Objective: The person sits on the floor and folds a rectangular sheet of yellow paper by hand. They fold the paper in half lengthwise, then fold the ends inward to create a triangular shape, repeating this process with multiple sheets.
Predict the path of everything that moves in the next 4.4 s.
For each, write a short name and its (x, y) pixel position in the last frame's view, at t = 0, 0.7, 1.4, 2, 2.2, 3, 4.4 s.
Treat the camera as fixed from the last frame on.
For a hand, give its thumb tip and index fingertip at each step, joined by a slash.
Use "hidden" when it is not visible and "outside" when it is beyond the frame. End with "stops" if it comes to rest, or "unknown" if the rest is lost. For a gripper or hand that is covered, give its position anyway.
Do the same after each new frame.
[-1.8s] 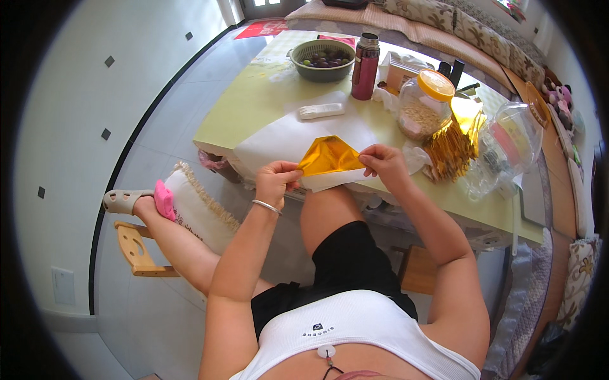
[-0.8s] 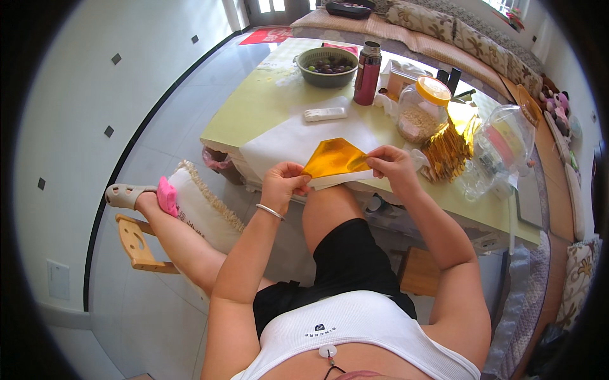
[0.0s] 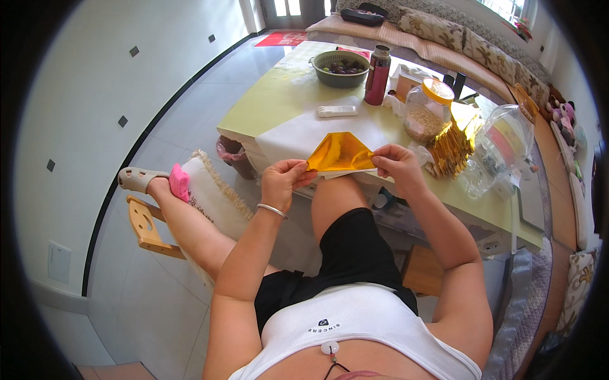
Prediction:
gold foil paper sheet: (340, 154) (344, 157) (446, 107) (463, 118) hidden hidden hidden
gold foil paper sheet: (290, 141) (290, 141) (290, 141) (290, 141) (290, 141) (315, 143) (343, 157)
left hand: (302, 161)/(305, 161) (315, 176)/(315, 171) (357, 197)/(357, 191) (318, 192)/(320, 188) (296, 181)/(295, 162) (328, 175)/(327, 159) (318, 160)/(313, 162)
right hand: (373, 157)/(373, 155) (380, 155)/(378, 153) (471, 90)/(468, 91) (475, 95)/(476, 94) (428, 90)/(430, 90) (338, 167)/(329, 154) (380, 165)/(379, 160)

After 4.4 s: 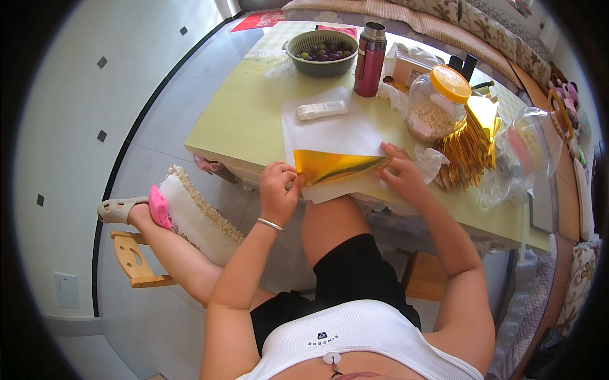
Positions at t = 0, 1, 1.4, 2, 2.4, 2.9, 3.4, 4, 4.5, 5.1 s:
gold foil paper sheet: (333, 167) (342, 161) (343, 161) (342, 156) (341, 155) (334, 157) (331, 158) (332, 158) (337, 157) (338, 154)
left hand: (302, 177)/(297, 180) (306, 169)/(298, 175) (305, 166)/(303, 150) (339, 203)/(340, 166) (338, 206)/(339, 165) (340, 205)/(339, 166) (340, 205)/(338, 166) (342, 205)/(339, 166) (330, 210)/(324, 167) (309, 156)/(299, 135)
right hand: (378, 175)/(377, 168) (377, 167)/(387, 170) (378, 167)/(388, 170) (358, 174)/(362, 147) (340, 201)/(343, 163) (345, 151)/(346, 124) (347, 159)/(349, 127) (346, 165)/(347, 129) (360, 200)/(366, 157) (367, 164)/(371, 144)

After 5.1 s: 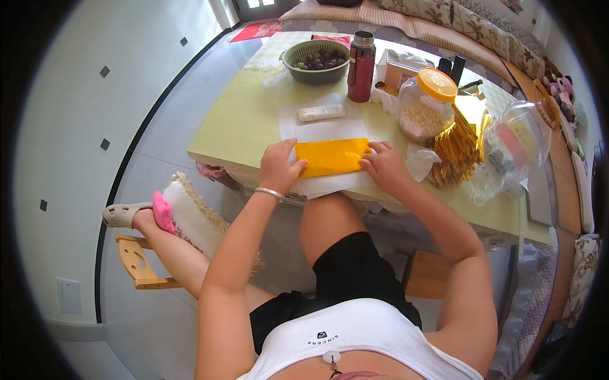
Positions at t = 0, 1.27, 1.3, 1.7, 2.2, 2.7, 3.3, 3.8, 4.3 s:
gold foil paper sheet: (332, 157) (331, 164) (332, 164) (335, 161) (336, 170) (335, 155) (337, 165) stops
left hand: (305, 160)/(296, 141) (297, 158)/(294, 162) (296, 159)/(292, 163) (298, 159)/(292, 163) (300, 162)/(295, 166) (298, 150)/(297, 152) (303, 164)/(299, 168) (313, 176)/(305, 159) (311, 175)/(304, 174)
right hand: (361, 166)/(364, 146) (367, 155)/(369, 161) (367, 156)/(369, 162) (368, 149)/(370, 152) (369, 165)/(375, 166) (371, 145)/(372, 149) (374, 155)/(380, 158) stops

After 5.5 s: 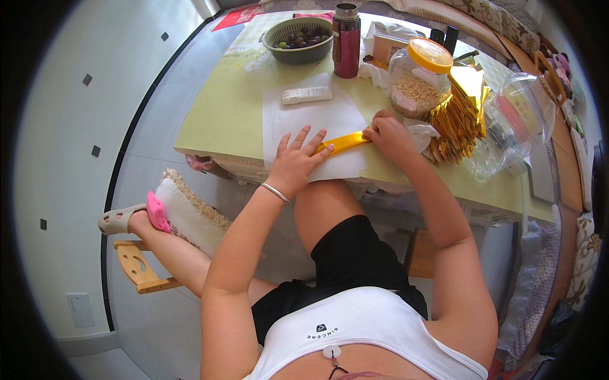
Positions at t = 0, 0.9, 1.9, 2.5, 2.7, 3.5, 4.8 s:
gold foil paper sheet: (338, 144) (326, 151) (329, 151) (323, 149) (324, 148) (304, 157) (325, 146)
left hand: (308, 160)/(332, 146) (285, 179)/(298, 159) (311, 170)/(308, 158) (303, 162)/(303, 164) (302, 164)/(300, 165) (295, 151)/(303, 143) (309, 166)/(306, 164)
right hand: (365, 132)/(375, 135) (342, 188)/(344, 140) (349, 170)/(350, 139) (339, 152)/(335, 137) (348, 146)/(345, 140) (359, 168)/(355, 118) (348, 155)/(347, 151)

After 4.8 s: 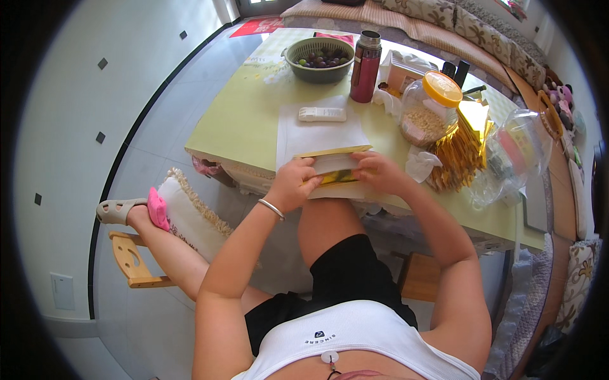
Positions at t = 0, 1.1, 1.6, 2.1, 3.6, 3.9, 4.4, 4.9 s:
gold foil paper sheet: (335, 165) (334, 160) (335, 160) (333, 159) (316, 154) (318, 149) stops
left hand: (318, 183)/(316, 181) (341, 195)/(331, 164) (343, 198)/(333, 163) (337, 202)/(332, 163) (328, 170)/(322, 172) (326, 167)/(319, 171) stops
right hand: (356, 177)/(355, 172) (357, 152)/(364, 150) (358, 152)/(364, 144) (329, 203)/(336, 162) (349, 166)/(352, 161) (344, 160)/(353, 155) (346, 159)/(352, 143) (330, 201)/(332, 160)

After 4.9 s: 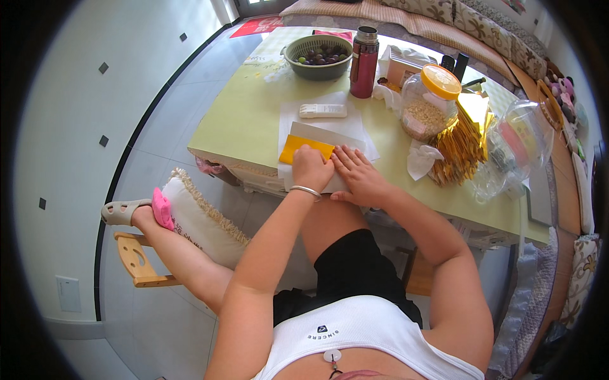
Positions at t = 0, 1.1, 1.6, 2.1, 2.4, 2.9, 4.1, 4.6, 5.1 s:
gold foil paper sheet: (321, 144) (326, 159) (325, 159) (327, 159) (323, 162) (334, 163) (338, 163) (335, 175) (325, 183)
left hand: (327, 161)/(321, 163) (311, 166)/(307, 148) (312, 166)/(305, 148) (311, 171)/(313, 158) (316, 187)/(326, 172) (320, 166)/(316, 160) (343, 199)/(343, 169) (313, 188)/(314, 174) (291, 192)/(288, 186)
right hand: (332, 196)/(334, 155) (336, 174)/(342, 170) (335, 170)/(328, 159) (334, 173)/(325, 160) (334, 173)/(325, 160) (348, 154)/(331, 129) unknown

